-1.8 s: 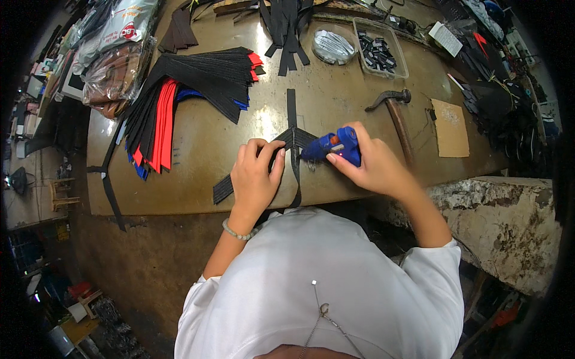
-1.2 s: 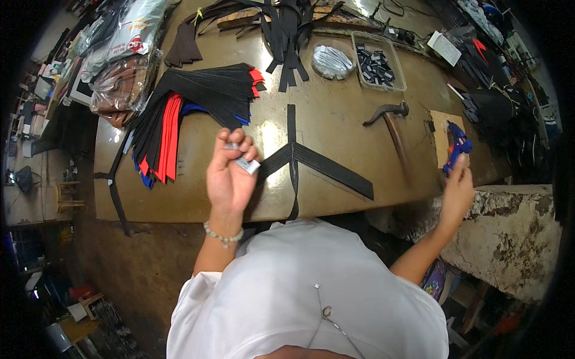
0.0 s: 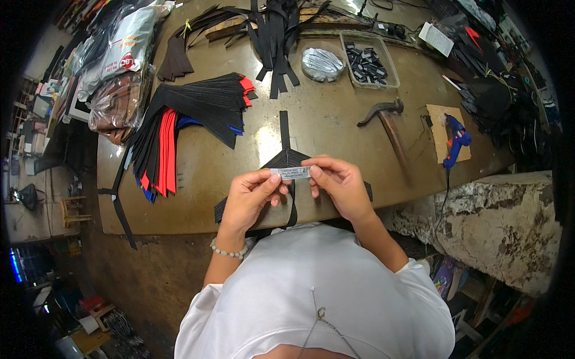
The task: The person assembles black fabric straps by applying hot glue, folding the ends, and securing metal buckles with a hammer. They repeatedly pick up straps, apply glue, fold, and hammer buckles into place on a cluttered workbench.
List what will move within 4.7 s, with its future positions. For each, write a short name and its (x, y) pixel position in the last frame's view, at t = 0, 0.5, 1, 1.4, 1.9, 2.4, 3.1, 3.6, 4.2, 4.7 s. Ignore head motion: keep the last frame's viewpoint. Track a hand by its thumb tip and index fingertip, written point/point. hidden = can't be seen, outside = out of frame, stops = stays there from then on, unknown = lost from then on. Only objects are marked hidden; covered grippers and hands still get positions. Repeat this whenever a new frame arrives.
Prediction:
black Y-shaped strap assembly: (287, 157) (287, 157) (287, 157) (287, 157) (287, 156) (286, 158) (286, 159) (289, 157) (288, 155) (281, 167)
gray printed label: (290, 173) (299, 177) (292, 175) (291, 160) (291, 158) (290, 157) (294, 159) (298, 160) (296, 158) (286, 170)
left hand: (277, 180)/(283, 172) (292, 176)/(293, 170) (285, 177)/(285, 174) (286, 164)/(280, 164) (283, 156)/(272, 149) (281, 177)/(278, 167) (282, 164)/(276, 161) (291, 164)/(286, 154) (288, 163)/(288, 146) (273, 171)/(277, 159)
right hand: (311, 172)/(300, 166) (306, 173)/(297, 160) (300, 178)/(291, 171) (293, 161)/(302, 162) (291, 161)/(303, 165) (292, 159)/(304, 163) (292, 171)/(284, 156) (279, 117)/(281, 113) (320, 178)/(299, 162) (402, 134)/(411, 135)

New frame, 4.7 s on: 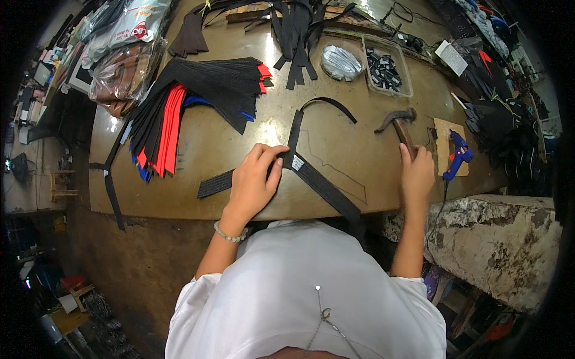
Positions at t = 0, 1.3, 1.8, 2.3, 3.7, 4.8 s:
blue hot glue gun: (460, 153) (460, 153) (460, 153) (460, 153) (460, 153) (448, 127)
black Y-shaped strap assembly: (291, 159) (286, 157) (244, 144) (100, 171) stops
gray printed label: (297, 163) (297, 163) (252, 149) (104, 174) stops
long narrow black strap: hidden hidden hidden hidden (299, 142) (285, 132)
left hand: (279, 162)/(285, 151) (274, 161)/(270, 152) (226, 149)/(224, 141) (96, 169)/(90, 172) (286, 211)/(278, 210) (289, 220)/(286, 202)
right hand: (409, 142)/(417, 145) (406, 151)/(415, 159) (406, 150)/(416, 160) (404, 152)/(414, 160) (302, 87)/(298, 87) (438, 127)/(448, 124)

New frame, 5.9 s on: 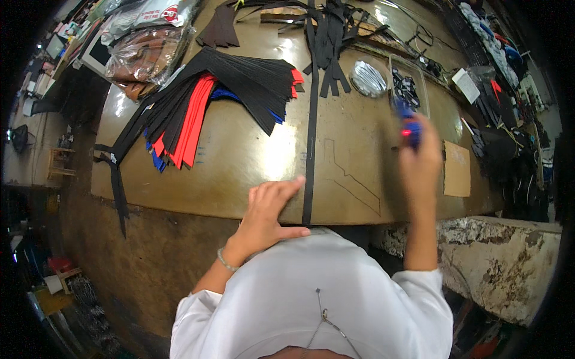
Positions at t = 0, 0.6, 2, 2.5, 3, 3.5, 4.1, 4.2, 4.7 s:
blue hot glue gun: (409, 126) (465, 177) (465, 177) (467, 173) (363, 141) (351, 138) (422, 139) (443, 140) (469, 180)
black V-shaped strap piece: hidden (199, 60) (307, 151) stops
left hand: (303, 222)/(301, 189) (202, 71)/(193, 57) (297, 151)/(292, 145) (296, 157)/(309, 147) (299, 153)/(300, 147) stops
right hand: (404, 140)/(417, 125) (486, 192)/(485, 188) (315, 156)/(317, 145) (458, 165)/(478, 182) (354, 145)/(368, 129) (340, 142)/(357, 128) (409, 157)/(413, 150) (433, 147)/(440, 146) (437, 120)/(439, 123)

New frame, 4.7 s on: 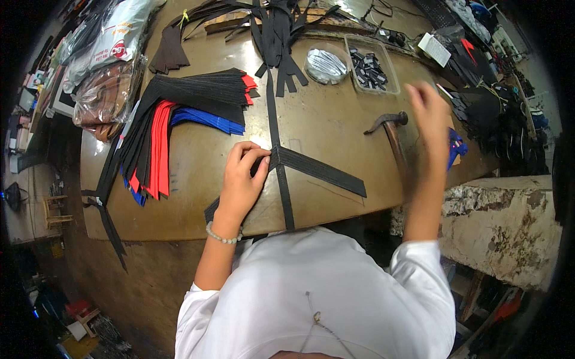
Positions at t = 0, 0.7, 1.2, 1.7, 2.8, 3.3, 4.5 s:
long narrow black strap: (274, 135) (282, 153) (281, 158) (280, 159) (280, 157) (280, 141) (282, 145)
black V-shaped strap piece: (278, 156) (286, 175) (284, 178) (285, 178) (283, 181) (286, 178) (287, 178)
small black logo tag: hidden (356, 112) (291, 179) (293, 178) hidden (292, 179) (292, 179)
left hand: (266, 161)/(266, 154) (273, 180)/(273, 173) (270, 219)/(275, 206) (289, 223)/(285, 201) (285, 184)/(275, 174) (285, 186)/(283, 169) (285, 187)/(284, 173)
right hand: (408, 93)/(412, 94) (358, 116)/(352, 110) (298, 180)/(290, 170) (296, 181)/(282, 160) (290, 170)/(287, 160) (290, 153)/(292, 144) (369, 152)/(372, 137)

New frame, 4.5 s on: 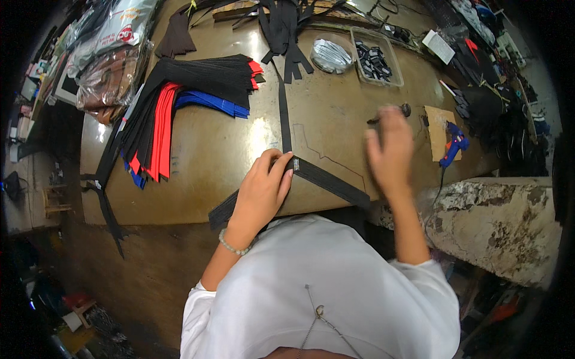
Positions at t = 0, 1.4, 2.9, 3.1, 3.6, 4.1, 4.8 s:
blue hot glue gun: (455, 144) (455, 144) (455, 144) (455, 144) (452, 128) (454, 131) (461, 137)
long narrow black strap: (286, 130) (318, 105) (300, 158) (302, 164) (306, 157) stops
black V-shaped strap piece: (290, 163) (295, 141) (297, 163) (297, 162) (295, 161) (305, 156) (305, 156)
left hand: (287, 172)/(287, 158) (299, 158)/(300, 166) (283, 172)/(292, 154) (285, 170)/(293, 154) (278, 185)/(286, 172) (305, 355)/(329, 358) (344, 336)/(381, 329)
right hand: (371, 142)/(376, 127) (302, 142)/(298, 151) (304, 190)/(296, 181) (320, 220)/(314, 215) (442, 129)/(466, 133) (448, 128)/(457, 131) (455, 134)/(463, 138)

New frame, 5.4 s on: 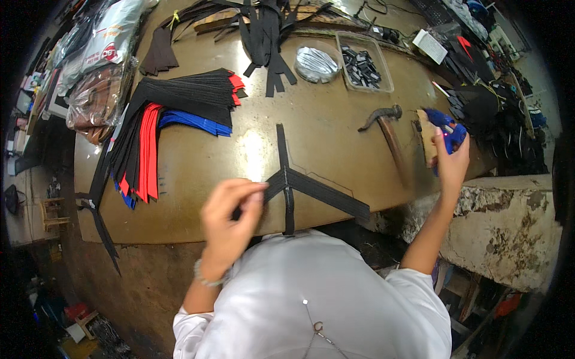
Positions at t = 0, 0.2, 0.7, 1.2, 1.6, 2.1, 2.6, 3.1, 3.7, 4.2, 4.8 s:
blue hot glue gun: (447, 131) (345, 159) (324, 166) (337, 198) (451, 145) stops
black V-shaped strap piece: (287, 176) (285, 176) (286, 177) (286, 176) (285, 171) (286, 164) stops
black and white tag: hidden hidden hidden hidden hidden hidden (325, 46) (338, 44) (273, 177) (217, 179) (260, 204)
gray printed label: hidden hidden hidden hidden hidden hidden hidden hidden (287, 194) (292, 218) (289, 195)
left hand: (257, 197)/(260, 186) (271, 197)/(273, 186) (272, 196)/(277, 180) (271, 195)/(278, 180) (270, 192)/(275, 177) (271, 185)/(276, 169) (273, 183)/(277, 168) (270, 181)/(273, 169) (274, 186)/(276, 176) (211, 172)/(203, 162) (278, 197)/(276, 193)
right hand: (438, 129)/(447, 127) (342, 173)/(352, 155) (320, 176)/(333, 161) (335, 209)/(341, 189) (447, 157)/(452, 165) (322, 57)/(326, 52) (327, 52)/(332, 51) (337, 49)/(338, 43) (286, 184)/(279, 176) (292, 208)/(284, 206) (291, 203)/(285, 195)

